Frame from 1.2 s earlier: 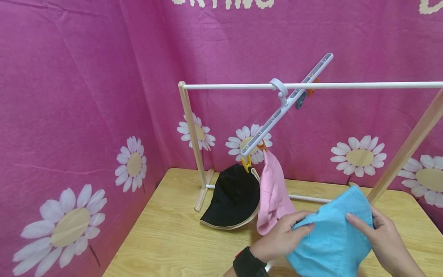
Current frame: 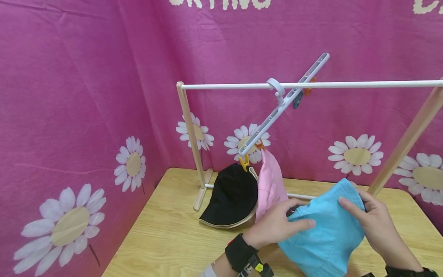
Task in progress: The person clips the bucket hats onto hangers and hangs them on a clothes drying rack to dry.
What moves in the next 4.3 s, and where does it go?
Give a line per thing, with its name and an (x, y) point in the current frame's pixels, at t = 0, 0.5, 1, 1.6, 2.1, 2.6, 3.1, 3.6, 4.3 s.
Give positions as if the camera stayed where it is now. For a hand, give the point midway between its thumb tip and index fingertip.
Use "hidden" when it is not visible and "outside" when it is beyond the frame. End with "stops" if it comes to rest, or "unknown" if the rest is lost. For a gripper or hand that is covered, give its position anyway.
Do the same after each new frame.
light blue bucket hat: (327, 231) (329, 226) (328, 218) (326, 207) (325, 202) (327, 200) (327, 200) (334, 208) (334, 209)
left hand: (311, 211) (311, 202) (311, 195) (308, 190) (311, 155) (302, 125) (300, 114) (301, 99) (305, 93)
right hand: (337, 194) (339, 190) (337, 181) (333, 171) (335, 170) (335, 168) (340, 170) (349, 175) (349, 177)

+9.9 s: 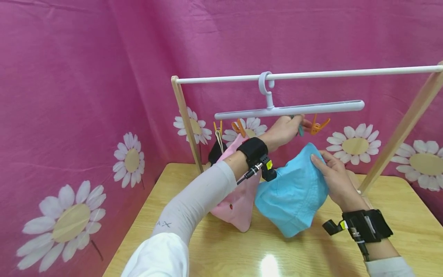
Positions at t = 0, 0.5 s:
light blue bucket hat: (293, 192) (289, 184)

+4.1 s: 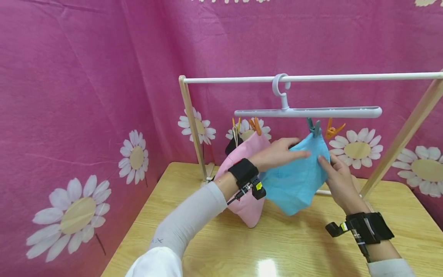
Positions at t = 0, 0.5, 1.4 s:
light blue bucket hat: (298, 176) (306, 173) (320, 177)
left hand: (307, 152) (300, 168) (310, 181)
right hand: (315, 155) (324, 161) (329, 161)

